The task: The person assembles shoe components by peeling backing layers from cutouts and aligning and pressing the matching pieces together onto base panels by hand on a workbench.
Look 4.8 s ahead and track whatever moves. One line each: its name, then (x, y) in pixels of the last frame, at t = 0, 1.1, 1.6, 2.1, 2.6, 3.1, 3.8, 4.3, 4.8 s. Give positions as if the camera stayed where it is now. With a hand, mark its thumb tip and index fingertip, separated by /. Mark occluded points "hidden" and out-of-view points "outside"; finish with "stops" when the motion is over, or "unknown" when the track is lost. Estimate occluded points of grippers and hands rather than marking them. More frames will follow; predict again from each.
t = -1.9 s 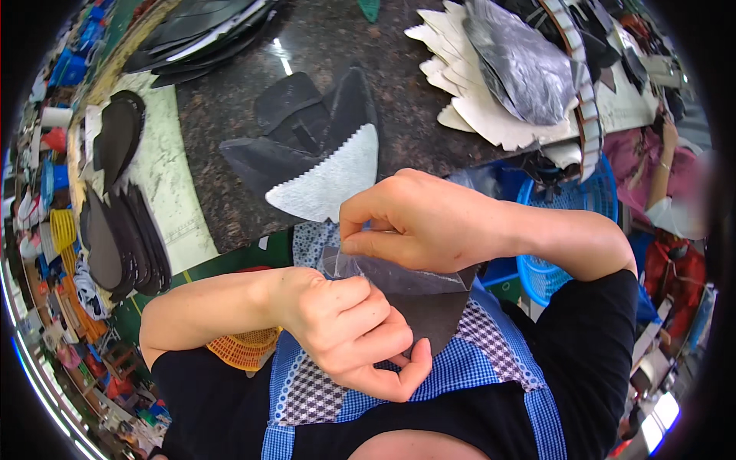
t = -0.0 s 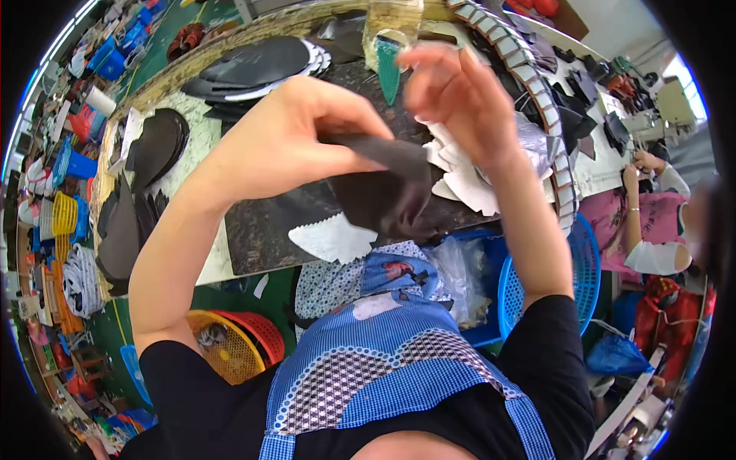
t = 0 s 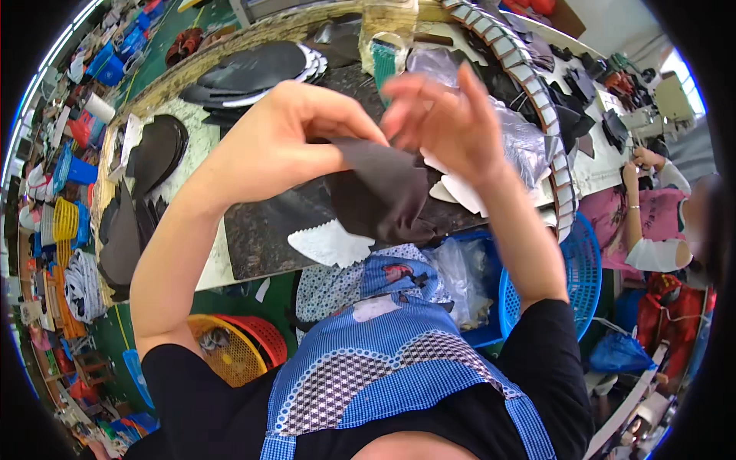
dark brown fabric cutout: (382, 193) (385, 262) (401, 336) (397, 339) (398, 325) (329, 238) (307, 209) (324, 220) (330, 213)
left hand: (355, 160)/(370, 147) (392, 320)/(416, 307) (412, 397)/(427, 383) (392, 421)/(427, 398) (403, 407)/(432, 386) (239, 232)/(280, 212) (286, 275)/(235, 234) (298, 272)/(264, 238) (304, 246)/(287, 215)
right hand: (443, 80)/(372, 102) (426, 194)/(412, 168) (452, 311)/(432, 287) (445, 304)/(444, 304) (454, 301)/(441, 297) (445, 198)/(409, 168) (403, 227)/(424, 151) (388, 223)/(382, 151) (377, 203)/(358, 157)

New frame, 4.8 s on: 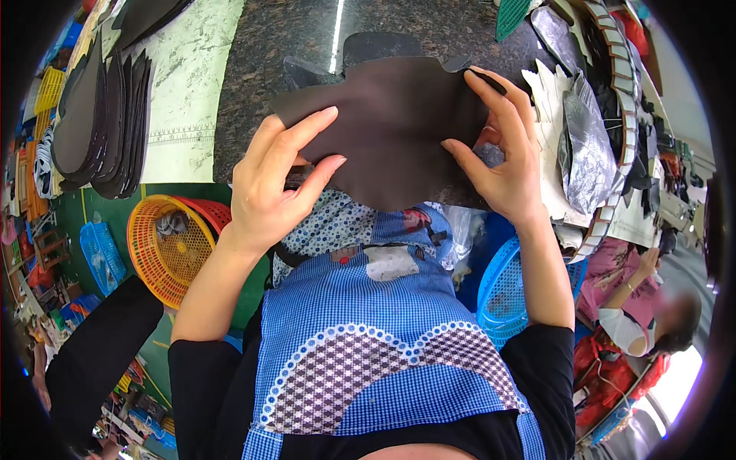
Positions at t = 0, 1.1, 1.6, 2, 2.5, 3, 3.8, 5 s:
dark brown fabric cutout: (393, 129) (395, 112) (397, 131) (351, 118) (401, 143) (416, 152) (422, 93) (387, 94)
left hand: (334, 157)/(334, 108) (401, 230)/(443, 157) (312, 199)/(303, 84) (370, 206)/(409, 175) (397, 183)/(392, 115) (448, 164)/(472, 137) (316, 144)/(297, 147) outside
right hand: (453, 142)/(467, 77) (450, 115)/(467, 58) (406, 282)/(391, 249) (383, 160)/(363, 72) (397, 144)/(381, 65) (474, 48)/outside (364, 202)/(339, 116) outside

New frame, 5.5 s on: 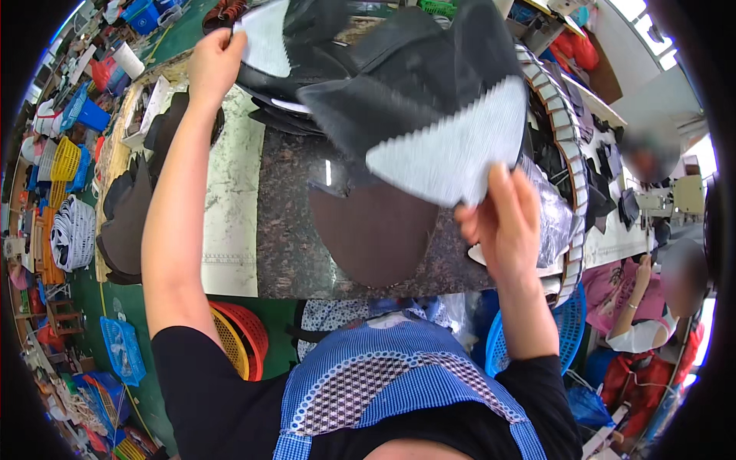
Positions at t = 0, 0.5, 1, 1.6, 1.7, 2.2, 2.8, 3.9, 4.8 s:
dark brown fabric cutout: (550, 213) (550, 213) (549, 219) (436, 241) (435, 240) (452, 227) (422, 364) (396, 232) (393, 201)
black shoe upper with white toe: (425, 115) (384, 218) (371, 225) stops
black shoe upper with white toe: (293, 34) (313, 68) stops
clear plastic backing film: hidden hidden hidden hidden hidden (444, 202) (411, 352) hidden hidden
left hand: (251, 40)/(244, 49) (396, 298)/(420, 247) (425, 306)/(446, 280) (429, 200)/(434, 202) (425, 197)/(431, 202) (432, 238)/(424, 223) (407, 421)/(403, 414) (378, 197)/(374, 122) (350, 225)/(307, 156)
right hand: (485, 167)/(462, 189) (444, 296)/(437, 299) (553, 217)/(548, 218) (441, 212)/(433, 187) (439, 210)/(432, 186) (458, 195)/(448, 191) (422, 335)/(417, 337) (417, 207)/(413, 192) (454, 215)/(464, 175)

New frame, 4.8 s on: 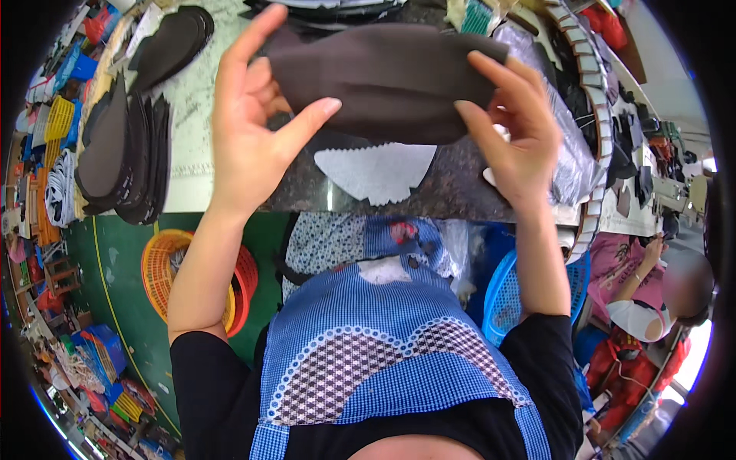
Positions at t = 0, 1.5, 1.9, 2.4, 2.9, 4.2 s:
dark brown fabric cutout: (385, 83) (376, 136) (380, 127) (354, 139) (364, 134) hidden
dark brown fabric cutout: (566, 144) (566, 144) (566, 144) (566, 144) (566, 144) (393, 95)
black shoe upper with white toe: outside outside outside outside outside (392, 124)
left hand: (329, 110)/(278, 27) (322, 134)/(313, 102) (392, 181)/(390, 109) (314, 99)/(317, 55) outside (420, 59)/(427, 76)
right hand: (464, 114)/(476, 62) (433, 142)/(434, 100) (440, 112)/(448, 76) (368, 150)/(364, 92) (357, 152)/(344, 105) (438, 90)/(427, 55)

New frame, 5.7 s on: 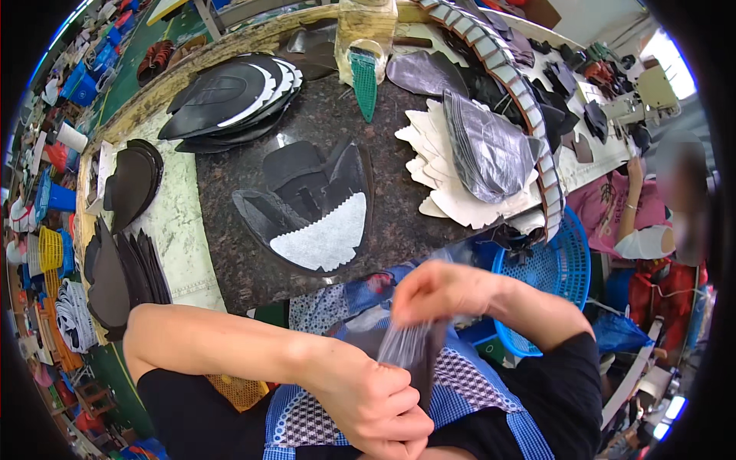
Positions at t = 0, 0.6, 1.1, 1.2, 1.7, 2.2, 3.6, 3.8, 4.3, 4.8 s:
dark brown fabric cutout: (403, 351) (400, 259) (309, 190) (340, 167) (323, 162) (304, 233) (321, 209) (321, 210) (311, 219) (311, 219)
black shoe upper with white toe: (216, 98) (216, 98) (216, 98) (216, 98) (216, 98) (216, 98) (216, 98) (216, 98) (216, 99) (228, 86)
left hand: (400, 411)/(398, 409) (394, 229)/(389, 211) (270, 151)/(239, 95) (332, 176)/(333, 118) (253, 133)/(277, 135) (273, 272)/(243, 237) (353, 263)/(308, 189) (347, 253)/(311, 188) (276, 81)/(245, 77) (253, 119)/(245, 119)
right hand: (403, 304)/(398, 312) (512, 189)/(403, 199) (342, 153)/(331, 140) (341, 155)/(324, 142) (390, 159)/(398, 114) (383, 223)/(372, 164) (362, 172)/(359, 136) (355, 215)/(345, 168) (370, 200)/(363, 179) (275, 104)/(276, 112)

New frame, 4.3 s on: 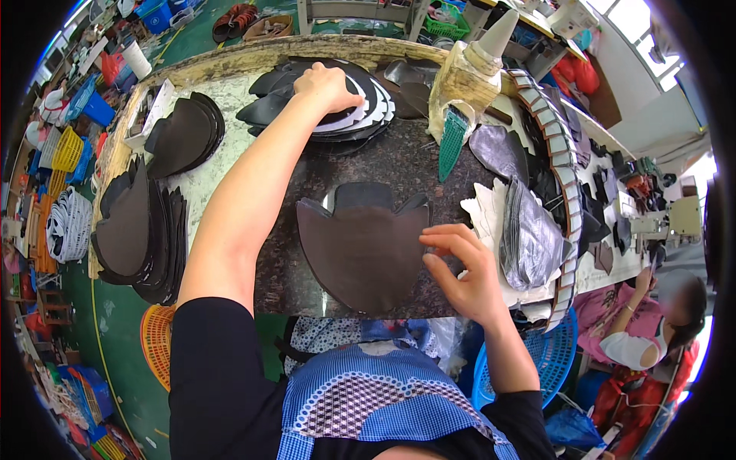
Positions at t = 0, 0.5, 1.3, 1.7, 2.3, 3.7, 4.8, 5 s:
dark brown fabric cutout: (529, 239) (529, 239) (529, 239) (532, 237) (422, 229) (421, 393) (399, 258) (388, 214)
black shoe upper with white toe: hidden (376, 134) (361, 238) (365, 250) stops
black shoe upper with white toe: (301, 94) (335, 97) (321, 99) stops
left hand: (365, 103)/(334, 84) (347, 142)/(340, 138) (377, 296)/(397, 263) (414, 312)/(430, 291) (425, 209)/(427, 220) (409, 414)/(409, 423) (410, 204)/(391, 190) (323, 167)/(308, 163)
right hand: (427, 261)/(427, 239) (376, 138)/(370, 144) (471, 290)/(470, 290) (531, 245)/(530, 245) (439, 223)/(433, 199) (408, 369)/(401, 368) (454, 274)/(437, 254) (456, 224)/(452, 217)

